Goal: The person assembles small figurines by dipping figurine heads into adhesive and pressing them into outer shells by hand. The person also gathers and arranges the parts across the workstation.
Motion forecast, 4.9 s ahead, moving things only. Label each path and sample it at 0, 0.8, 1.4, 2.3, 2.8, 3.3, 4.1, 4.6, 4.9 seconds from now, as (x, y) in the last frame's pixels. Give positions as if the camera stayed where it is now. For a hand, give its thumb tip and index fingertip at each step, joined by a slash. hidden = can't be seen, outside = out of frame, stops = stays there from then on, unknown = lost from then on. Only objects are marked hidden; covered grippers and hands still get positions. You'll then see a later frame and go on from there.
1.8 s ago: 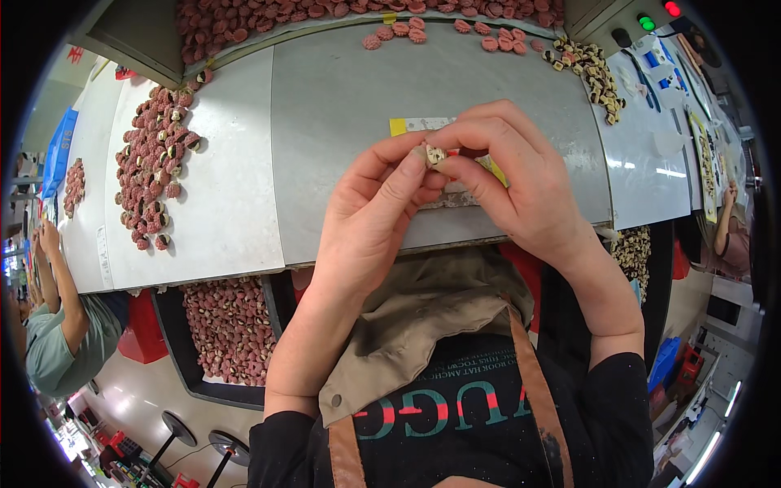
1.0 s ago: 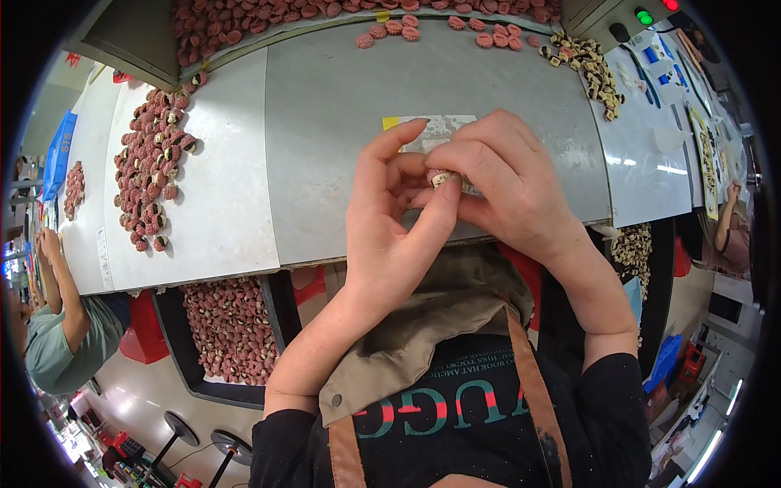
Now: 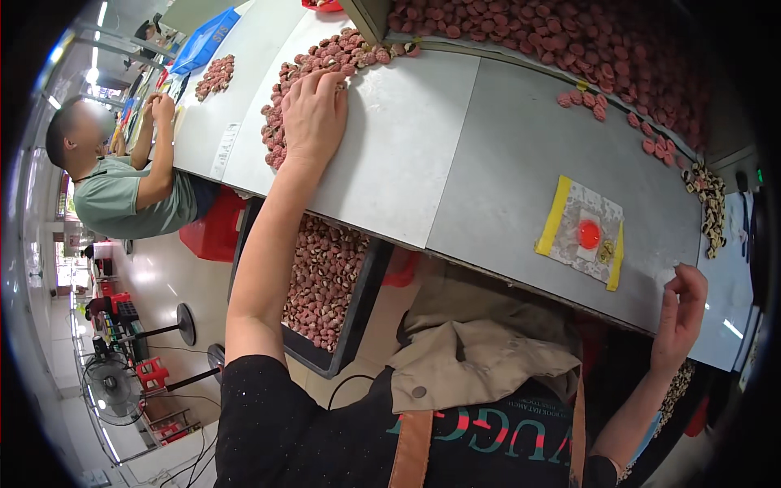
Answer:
pink shell: hidden hidden hidden (594, 215) (581, 214) (576, 206) (577, 209) (580, 200) (580, 203)
cream and black figurine head: hidden hidden hidden (656, 228) (591, 223) (584, 224) (595, 215) (585, 204) (585, 206)
left hand: (349, 93)/(344, 76) (608, 135)/(610, 122) (537, 196)/(544, 178) (584, 210)/(598, 201) (569, 205)/(585, 197) (564, 201)/(580, 187) (564, 197)/(581, 192) (566, 198)/(577, 189) (567, 205)/(572, 189)
right hand: (669, 294)/(679, 268) (722, 271)/(726, 257) (705, 243)/(709, 232) (660, 240)/(663, 227) (598, 235)/(596, 220) (592, 230)/(590, 216) (603, 230)/(601, 209) (593, 217)/(594, 197) (591, 219)/(592, 202)

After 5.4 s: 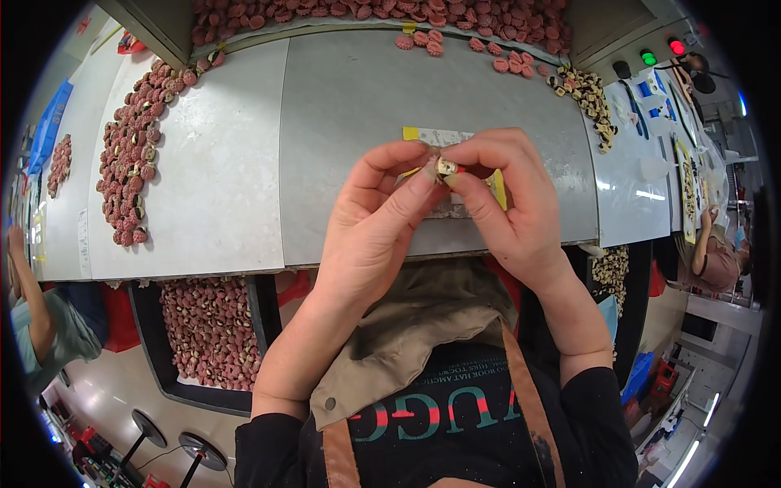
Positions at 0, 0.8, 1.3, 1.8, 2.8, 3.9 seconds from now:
pink shell: (438, 165) (458, 182) (268, 186) (125, 209) hidden hidden
cream and black figurine head: (447, 168) (466, 187) (277, 187) (130, 208) hidden hidden
left hand: (420, 178)/(417, 144) (464, 199)/(434, 139) (436, 223)/(420, 168) (136, 215)/(123, 202) (54, 158)/(62, 149) (79, 146)/(84, 140)
right hand: (456, 184)/(454, 156) (458, 196)/(460, 169) (443, 220)/(437, 189) (326, 341)/(307, 305) (104, 214)/(96, 197) (103, 140)/(109, 133)

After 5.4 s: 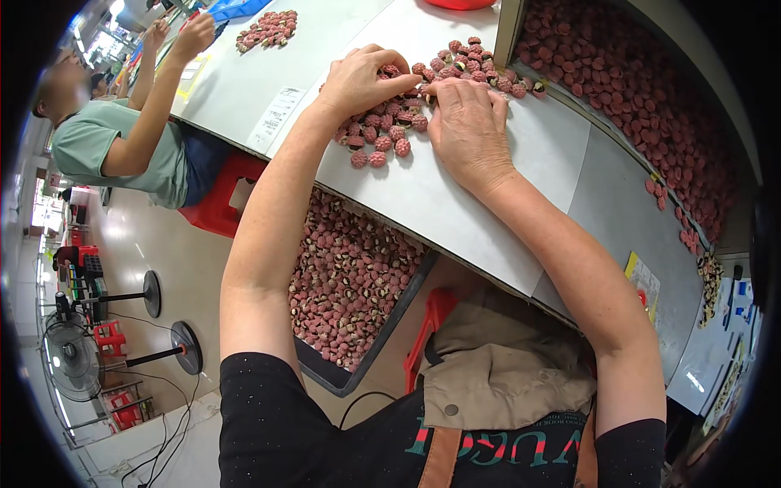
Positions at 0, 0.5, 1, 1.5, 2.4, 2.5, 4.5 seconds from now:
bunch of assembled pink figurines: (381, 118) (370, 158) (355, 238) hidden hidden hidden hidden
left hand: (415, 83)/(399, 74) (398, 121)/(392, 112) (334, 211)/(333, 201) (368, 94)/(366, 79) (355, 425)/(356, 404) outside unknown
right hand: (436, 113)/(430, 93) (420, 138)/(414, 123) (373, 225)/(362, 208) (359, 243)/(348, 234) (529, 432)/(525, 426) (549, 428)/(546, 422) (679, 420)/(679, 415)

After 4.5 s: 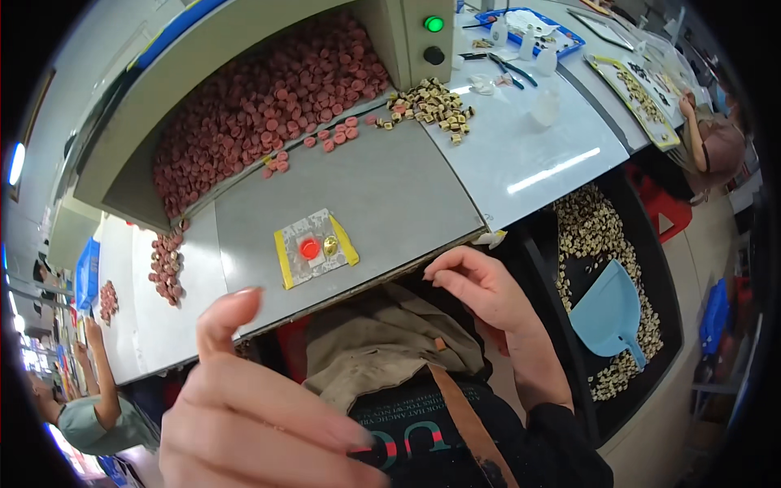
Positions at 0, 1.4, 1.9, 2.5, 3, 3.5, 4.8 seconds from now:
translucent glue bottle: (545, 107) (440, 137) (323, 244) (345, 231) (538, 109) (547, 115) (547, 115)
left hand: outside/(302, 471) (233, 184)/(232, 175) (224, 203)/(226, 196) (231, 193)/(232, 184) (247, 168)/(249, 160) (246, 166)/(246, 157) (241, 180)/(240, 176)
right hand: (439, 281)/(429, 277) (399, 149)/(409, 137) (298, 264)/(290, 239) (296, 256)/(297, 230) (486, 107)/(502, 104) (345, 129)/(336, 111) (314, 133)/(313, 124)

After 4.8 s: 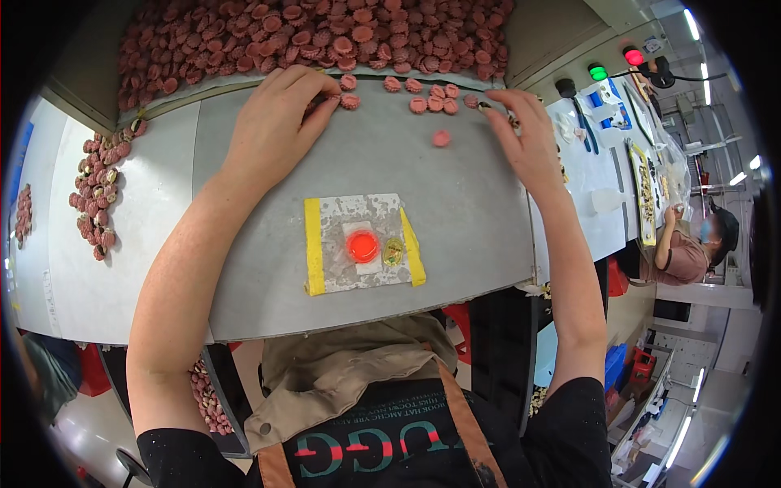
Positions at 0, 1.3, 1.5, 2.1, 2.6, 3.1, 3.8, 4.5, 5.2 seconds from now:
pink shell: hidden hidden (224, 299) (297, 306) (290, 303) (282, 314) (281, 314) (293, 315) (353, 334)
cream and black figurine head: hidden hidden hidden hidden hidden (438, 231) (330, 295) (300, 322) (361, 336)
left hand: (329, 102)/(330, 93) (230, 189)/(235, 156) (227, 308)/(221, 273) (307, 325)/(301, 276) (271, 316)/(283, 272) (251, 319)/(285, 278) (263, 325)/(275, 285) (281, 330)/(291, 299) (360, 350)/(332, 289)
right hand: (493, 113)/(496, 99) (543, 118)/(545, 109) (532, 122)/(539, 117) (533, 122)/(532, 112) (481, 171)/(488, 158) (446, 240)/(442, 215) (346, 301)/(333, 288) (309, 331)/(296, 311) (342, 337)/(348, 325)

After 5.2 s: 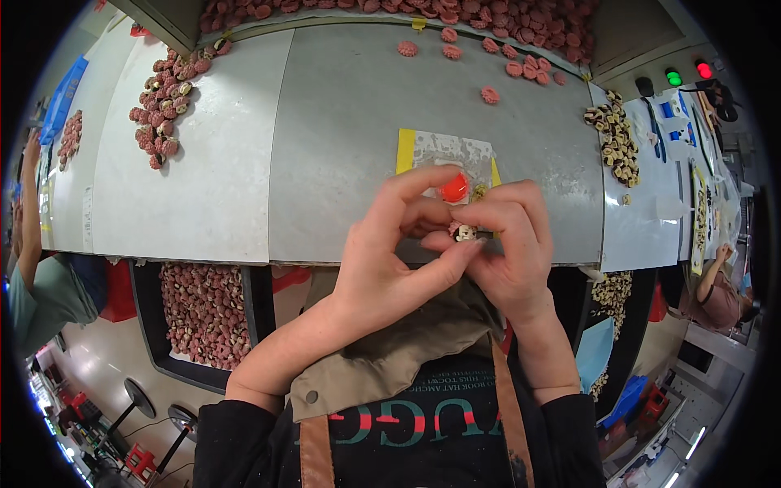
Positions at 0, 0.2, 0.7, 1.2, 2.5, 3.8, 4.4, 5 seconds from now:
pink shell: (408, 49) (408, 49) (408, 49) (422, 44) (412, 178) (416, 178) (415, 169) (427, 179)
cream and black figurine head: hidden hidden hidden hidden (577, 177) (530, 191) (420, 188) (396, 182)
left hand: (457, 253)/(448, 173) (453, 248)/(445, 178) (181, 107)/(176, 103) (455, 40)/(451, 25) (420, 162)/(445, 142) (335, 181)/(375, 157) (352, 176)/(376, 148) (373, 184)/(400, 167)
right hand: (438, 238)/(459, 212) (434, 234)/(454, 212) (595, 226)/(602, 199) (612, 95)/(611, 81) (576, 187)/(585, 171) (540, 198)/(536, 183) (436, 198)/(425, 176) (405, 198)/(401, 167)

